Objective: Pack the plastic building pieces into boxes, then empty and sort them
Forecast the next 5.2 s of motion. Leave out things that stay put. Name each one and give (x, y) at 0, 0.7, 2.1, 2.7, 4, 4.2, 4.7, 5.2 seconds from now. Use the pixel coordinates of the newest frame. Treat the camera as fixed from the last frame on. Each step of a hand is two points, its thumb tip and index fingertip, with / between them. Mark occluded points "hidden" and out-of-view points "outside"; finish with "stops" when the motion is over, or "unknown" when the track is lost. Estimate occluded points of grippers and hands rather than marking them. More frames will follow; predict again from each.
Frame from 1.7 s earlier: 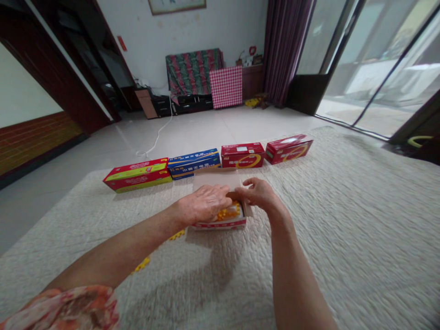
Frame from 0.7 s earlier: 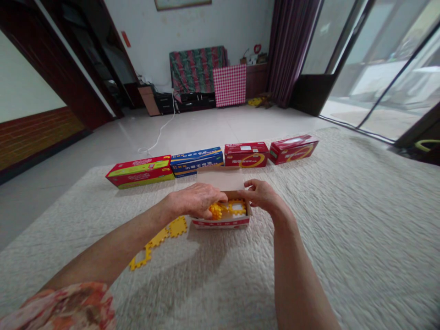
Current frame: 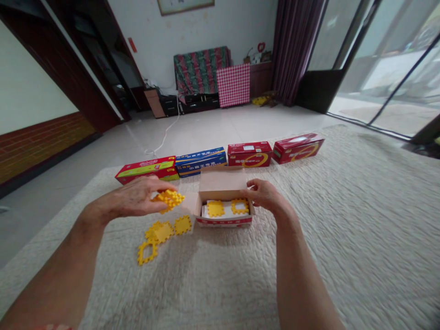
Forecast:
bunch of yellow plastic building pieces: (170, 198) (164, 216) stops
bunch of yellow plastic building pieces: (229, 207) (239, 208) (219, 210) (218, 209) (169, 237) stops
left hand: (168, 203)/(177, 194) (232, 213)/(235, 214) (217, 213)/(222, 210) (216, 213)/(218, 206) (177, 208)/(186, 200) (179, 207)/(186, 194) (197, 203)/(192, 189) (197, 204)/(196, 190)
right hand: (241, 191)/(244, 188) (241, 192)/(244, 188) (242, 191)/(244, 188) (242, 192)/(243, 188) (243, 193)/(243, 189) (244, 191)/(244, 187) (250, 184)/(248, 177) (240, 194)/(243, 174)

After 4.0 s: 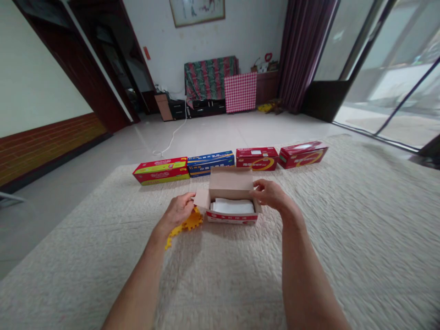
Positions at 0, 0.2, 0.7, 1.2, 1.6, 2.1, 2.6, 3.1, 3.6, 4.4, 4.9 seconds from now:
white and red cardboard box: (232, 208) (231, 208) (231, 210) (230, 209) (229, 209) (227, 207) (227, 207) (224, 207) (222, 207) (240, 206) (348, 192)
left hand: (191, 202)/(199, 196) (193, 202)/(199, 192) (209, 200)/(204, 187) (209, 200)/(208, 188) (209, 200)/(210, 189) (201, 203)/(205, 190) (209, 205)/(212, 204) (214, 206)/(214, 201) (215, 208)/(215, 199) (215, 203)/(214, 197) (219, 206)/(219, 200)
right hand: (252, 192)/(251, 189) (253, 191)/(252, 187) (259, 184)/(257, 178) (249, 193)/(252, 175) (244, 191)/(244, 185) (244, 203)/(242, 198) (243, 218)/(242, 204) (238, 211)/(239, 203) (227, 210)/(229, 196) (255, 214)/(246, 196) (329, 198)/(322, 184)

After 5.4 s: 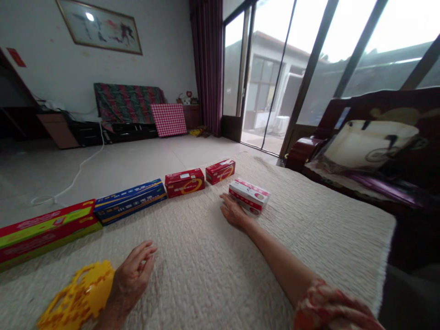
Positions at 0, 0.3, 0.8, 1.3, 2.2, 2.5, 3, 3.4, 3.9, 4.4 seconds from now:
white and red cardboard box: (249, 196) (259, 194) (280, 189) stops
red cardboard box with yellow swirl: (221, 171) (221, 171) (221, 171) (221, 171) (226, 176) (217, 197) (168, 277) (161, 286) (160, 284) (161, 289)
left hand: (154, 255)/(157, 251) (156, 256)/(159, 252) (155, 257)/(159, 252) (156, 256)/(160, 252) (215, 182)/(219, 179) (204, 197)/(205, 197) (131, 305)/(135, 300) (123, 314)/(131, 304) (117, 321)/(130, 303) (118, 322)/(128, 309)
right hand: (224, 208)/(220, 197) (236, 201)/(236, 191) (258, 193)/(256, 191) (230, 183)/(227, 179) (225, 179)/(224, 180) (210, 200)/(209, 201) (138, 301)/(138, 301) (170, 282)/(163, 270) (170, 278)/(164, 268) (166, 263)/(164, 260)

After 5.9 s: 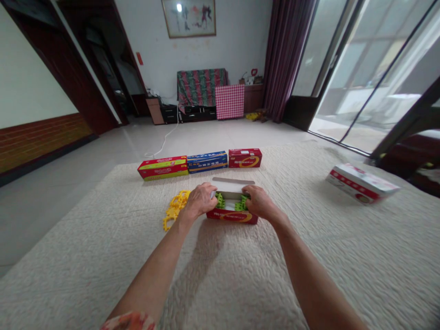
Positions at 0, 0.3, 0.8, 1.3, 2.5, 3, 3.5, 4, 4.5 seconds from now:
bunch of green plastic building pieces: (219, 200) (219, 200) (219, 200) (219, 191) (215, 184) (186, 208) (191, 209) stops
bunch of green plastic building pieces: hidden hidden hidden hidden (220, 200) (220, 200) (223, 199) (224, 200) (214, 186)
left hand: (212, 197)/(217, 190) (194, 193)/(202, 192) (204, 194)/(209, 197) (222, 202)/(211, 199) (208, 192)/(207, 188) (181, 193)/(175, 183) (225, 201)/(216, 198) (221, 207)/(217, 200) (209, 191)/(209, 190)
right hand: (250, 200)/(242, 193) (250, 188)/(241, 181) (256, 189)/(248, 186) (249, 190)/(245, 191) (247, 186)/(246, 187) stops

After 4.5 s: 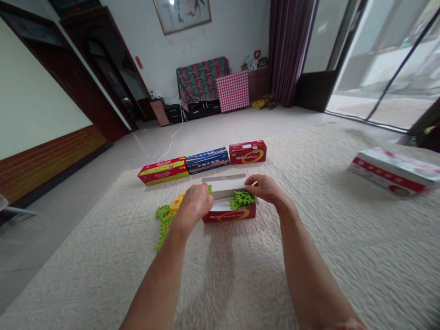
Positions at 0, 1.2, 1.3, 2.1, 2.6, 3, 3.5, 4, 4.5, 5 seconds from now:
red cardboard box with yellow swirl: (229, 208) (224, 212) (224, 212) (223, 212) (220, 209) (221, 210) (222, 210) (230, 206) stops
bunch of green plastic building pieces: (208, 190) (178, 240) stops
bunch of green plastic building pieces: (241, 200) (238, 202) (238, 202) (220, 192) (169, 210) (165, 214) stops
left hand: (204, 195)/(205, 193) (234, 195)/(230, 203) (235, 195)/(231, 205) (217, 187)/(214, 187) (164, 204)/(161, 204) (182, 199)/(184, 197) (196, 202)/(197, 198) (207, 199)/(205, 189) (207, 198)/(206, 184) (203, 204)/(204, 186)
right hand: (249, 188)/(246, 187) (240, 193)/(241, 191) (240, 193)/(241, 191) (243, 192)/(240, 190) (245, 189)/(243, 187) (247, 186)/(247, 183) (249, 186)/(250, 188) (246, 185)/(246, 186) (245, 187)/(249, 166) (241, 189)/(241, 189)

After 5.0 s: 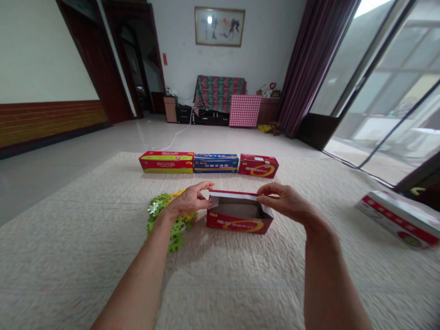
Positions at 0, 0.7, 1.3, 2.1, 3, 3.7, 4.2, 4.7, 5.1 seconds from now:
red cardboard box with yellow swirl: (239, 215) (238, 212) (238, 215) (237, 215) (270, 199) (307, 187) (318, 182) (315, 175) (314, 171)
left hand: (212, 204)/(215, 186) (213, 193)/(218, 193) (215, 206)/(216, 205) (215, 209)/(220, 207) (239, 199)/(239, 190) (288, 192)/(285, 194) (289, 190)/(293, 189) (288, 189)/(292, 188) (263, 171)/(265, 162)
right hand: (259, 197)/(257, 198) (255, 201)/(254, 202) (254, 207)/(253, 208) (254, 212)/(256, 212) (283, 204)/(276, 195) (311, 199)/(315, 196) (303, 195)/(303, 190) (302, 185)/(302, 184) (299, 185)/(298, 182)

